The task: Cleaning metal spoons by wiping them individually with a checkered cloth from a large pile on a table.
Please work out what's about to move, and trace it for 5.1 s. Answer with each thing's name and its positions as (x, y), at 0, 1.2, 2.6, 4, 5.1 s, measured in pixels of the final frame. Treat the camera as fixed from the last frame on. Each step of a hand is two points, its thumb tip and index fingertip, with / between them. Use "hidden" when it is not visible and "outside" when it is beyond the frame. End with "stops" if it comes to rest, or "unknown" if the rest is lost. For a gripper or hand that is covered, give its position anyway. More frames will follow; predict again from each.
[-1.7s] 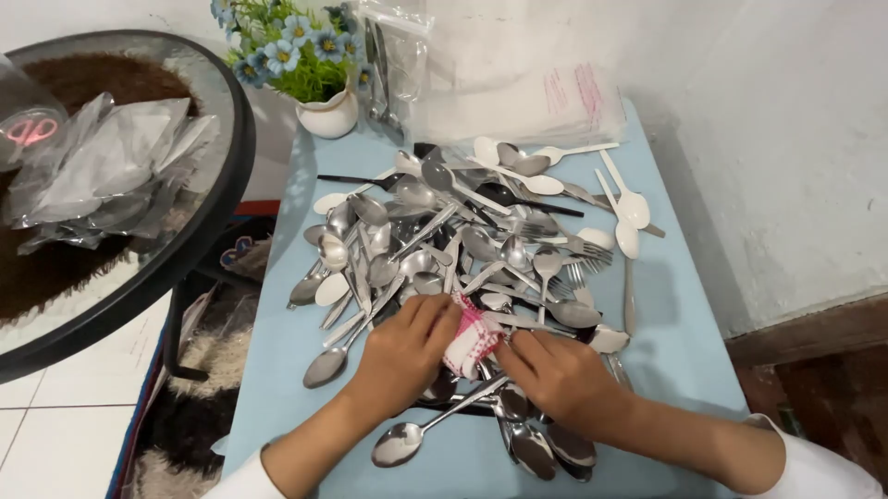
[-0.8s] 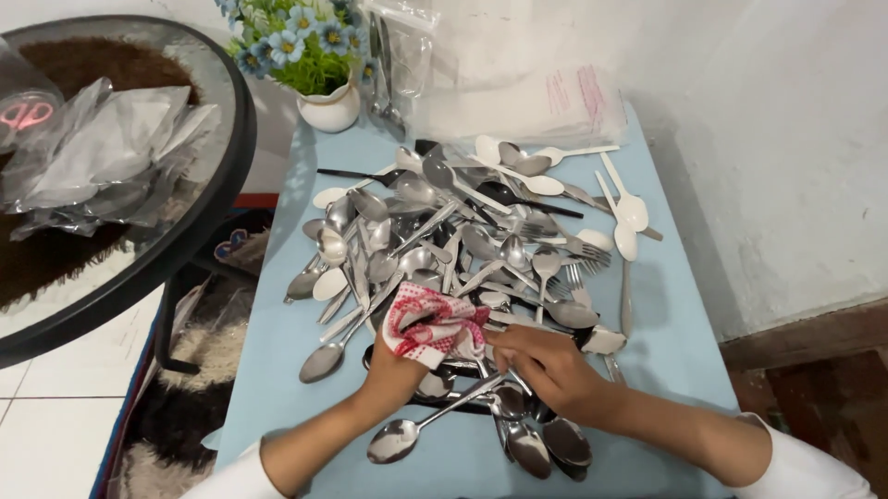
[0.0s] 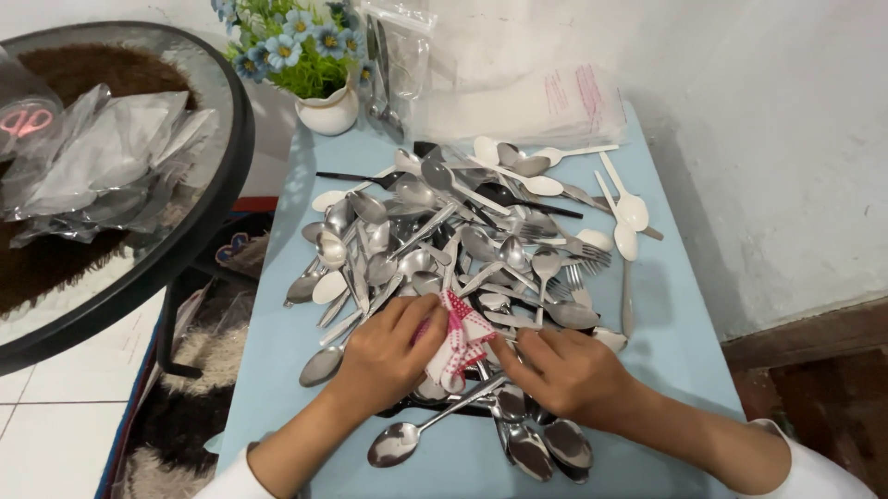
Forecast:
red and white checkered cloth: (458, 340) (432, 311) (439, 319) (467, 327) (507, 273)
dark metal spoon: hidden (478, 325) (443, 307) (420, 320) (457, 333)
left hand: (422, 318)/(439, 310) (441, 329)/(427, 302) (460, 336)/(459, 306) (415, 294)/(465, 278) (471, 327)/(490, 364)
right hand: (509, 347)/(497, 343) (524, 334)/(499, 323) (490, 376)/(484, 365) (503, 321)/(501, 324) (516, 297)/(512, 268)

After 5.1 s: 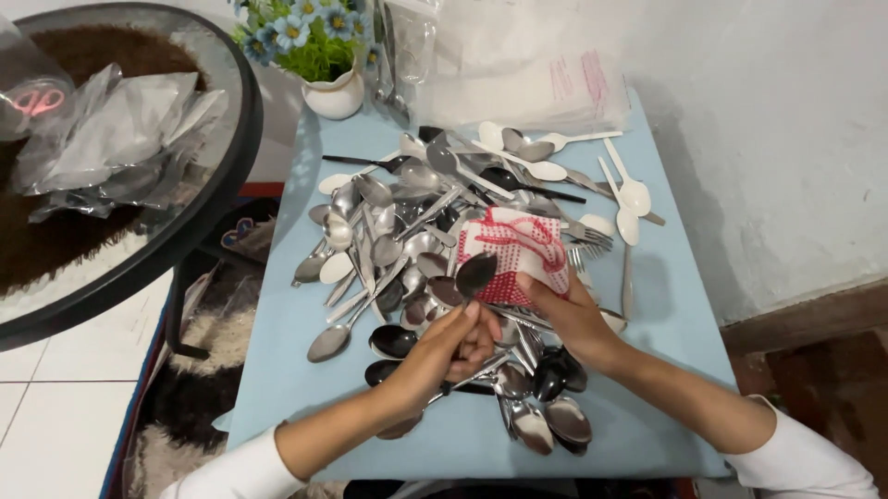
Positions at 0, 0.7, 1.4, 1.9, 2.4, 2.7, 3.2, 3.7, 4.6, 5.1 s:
red and white checkered cloth: (513, 255) (525, 296) (542, 277) (557, 268) (530, 284) (541, 280) (565, 256) (557, 263) (592, 243) (573, 265)
dark metal spoon: (465, 310) (495, 329) (502, 316) (507, 312) (504, 316) (502, 319) (505, 312) (509, 313) (523, 295) (515, 310)
left hand: (478, 305)/(496, 340) (506, 340)/(508, 354) (494, 326)/(512, 340) (493, 328)/(510, 344) (491, 335)/(507, 344) (493, 333)/(503, 356) (492, 334)/(502, 355) (496, 334)/(500, 358) (489, 324)/(504, 347) (500, 332)/(512, 355)
right hand: (522, 278)/(518, 251) (497, 316)/(502, 281) (517, 289)/(516, 272) (534, 276)/(535, 271) (503, 329)/(503, 306) (516, 295)/(520, 287) (534, 273)/(535, 251) (529, 280)/(530, 264) (570, 254)/(571, 225) (547, 284)/(538, 263)

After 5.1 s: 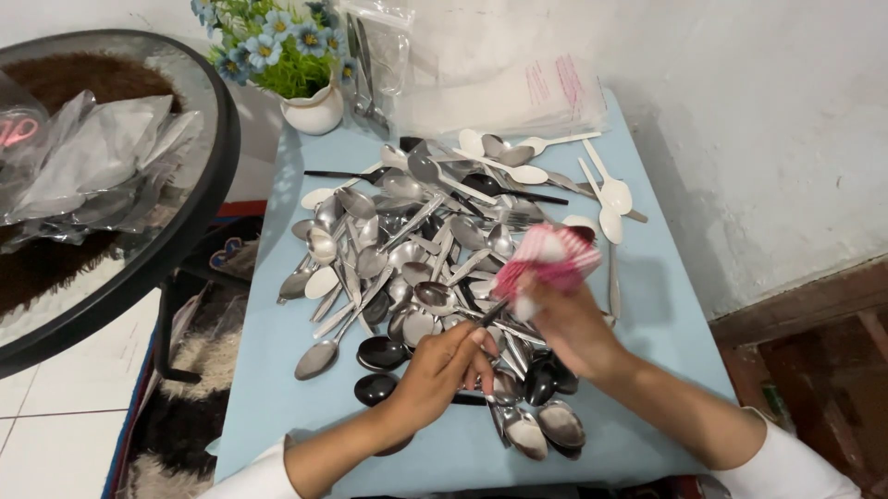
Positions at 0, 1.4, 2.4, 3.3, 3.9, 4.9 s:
red and white checkered cloth: (548, 263) (489, 345) (541, 245) (547, 271) (527, 281) (555, 271)
dark metal spoon: (494, 312) (463, 306) (419, 282) (490, 311) (487, 326) (497, 313)
left hand: (481, 335)/(495, 357) (473, 330)/(479, 323) (414, 285)/(419, 289) (476, 326)/(481, 338) (481, 336)/(481, 347) (479, 336)/(480, 350)
right hand: (523, 284)/(514, 264) (478, 354)/(482, 341) (524, 260)/(522, 239) (513, 289)/(517, 267) (494, 315)/(497, 288) (518, 278)/(527, 264)

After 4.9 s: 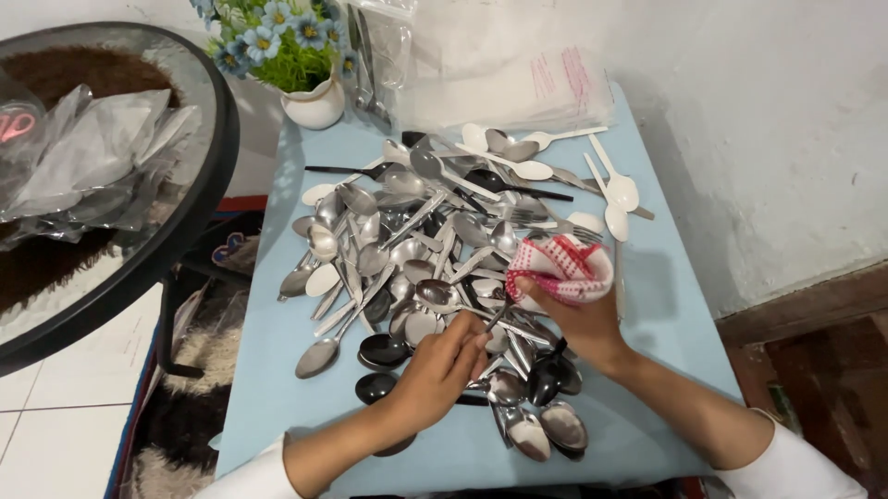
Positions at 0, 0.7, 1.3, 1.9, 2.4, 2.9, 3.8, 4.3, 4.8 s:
red and white checkered cloth: (559, 270) (574, 266) (571, 253) (571, 252) (557, 262) (567, 244) (568, 258) (530, 288) (514, 333)
dark metal spoon: (499, 313) (499, 309) (503, 304) (499, 303) (498, 313) (497, 304) (497, 317) (519, 275) (506, 302)
left hand: (481, 337)/(482, 351) (484, 333)/(492, 339) (475, 329)/(482, 364) (475, 329)/(481, 367) (483, 334)/(481, 372) (479, 331)/(479, 369) (489, 337)/(499, 362) (507, 373)/(490, 369) (469, 360)/(491, 309)
right hand: (521, 278)/(531, 263) (532, 274)/(543, 253) (543, 265)/(544, 246) (535, 275)/(538, 243) (538, 274)/(526, 255) (531, 272)/(527, 258) (529, 294)/(530, 276) (504, 329)/(494, 310) (488, 366)/(476, 335)

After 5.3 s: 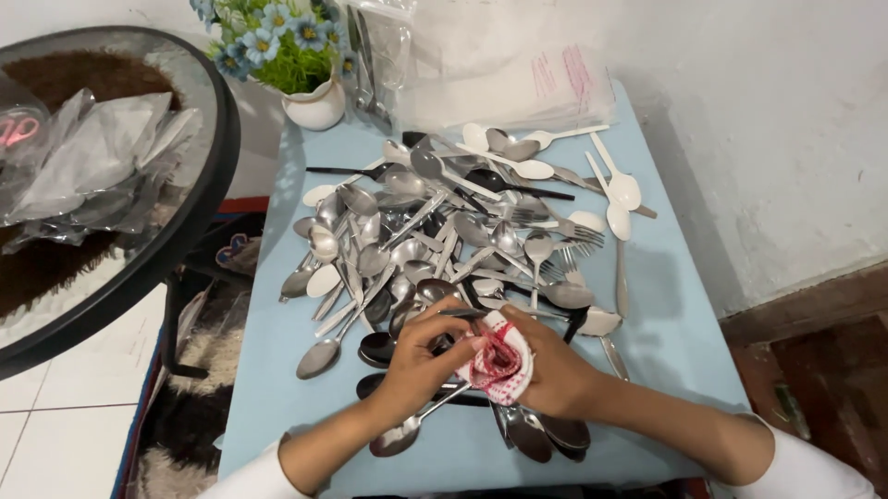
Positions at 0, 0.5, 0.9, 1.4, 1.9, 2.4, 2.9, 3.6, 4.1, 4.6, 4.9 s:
red and white checkered cloth: (497, 358) (522, 311) (532, 307) (550, 284) (554, 290) (503, 328) (581, 301) (540, 310) (529, 312) (490, 357) (480, 349)
dark metal spoon: (465, 315) (383, 268) (431, 289) (488, 314) (491, 315) (493, 318) (495, 321) (519, 296) (529, 273) (411, 312) (416, 287)
left hand: (482, 339)/(486, 338) (379, 268)/(397, 259) (482, 342)/(485, 360) (476, 330)/(490, 332) (474, 337)/(486, 324) (458, 331)/(469, 317) (480, 341)/(487, 336) (481, 338)/(474, 361) (481, 347)/(475, 349) (412, 313)/(456, 314) (422, 284)/(463, 276)
right hand: (477, 382)/(471, 349) (485, 348)/(486, 309) (496, 331)/(497, 306) (544, 299)/(542, 260) (518, 304)/(538, 285) (533, 303)/(529, 314) (645, 281)/(557, 278) (503, 329)/(504, 307) (496, 336)/(496, 309) (479, 378)/(493, 354) (491, 352)/(488, 270)

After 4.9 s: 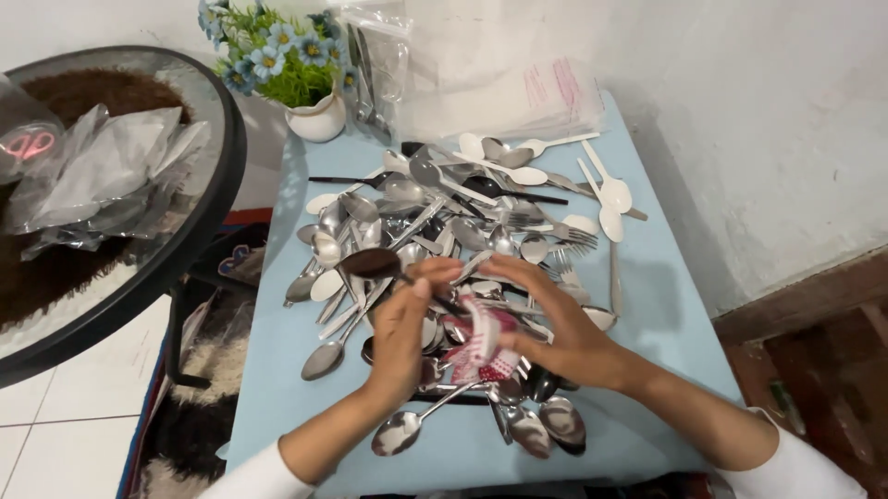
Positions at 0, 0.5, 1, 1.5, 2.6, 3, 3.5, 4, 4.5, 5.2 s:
dark metal spoon: (419, 284) (496, 131) (508, 88) (570, 70) (626, 36) (620, 57) (535, 94) (439, 100) (408, 183) (442, 151)
clear plastic bag containing a gray spoon: (447, 184) (443, 181) (439, 178) (416, 206) (428, 203) (435, 206) (437, 202) (438, 199) (429, 183) (464, 148)
left hand: (424, 280)/(463, 273) (502, 173)/(532, 150) (430, 163)/(418, 165) (433, 127)/(429, 137) (448, 128)/(437, 127) (450, 133)/(453, 124) (447, 118)/(460, 128) (445, 122)/(442, 114) (394, 87)/(392, 84) (434, 107)/(438, 84)
right hand: (491, 346)/(487, 268) (492, 191)/(495, 177) (542, 69)/(547, 86) (612, 8)/(606, 28) outside/(698, 7) outside/(693, 18) (563, 44)/(568, 62) (490, 100)/(459, 52) (446, 129)/(441, 122) (500, 89)/(500, 75)

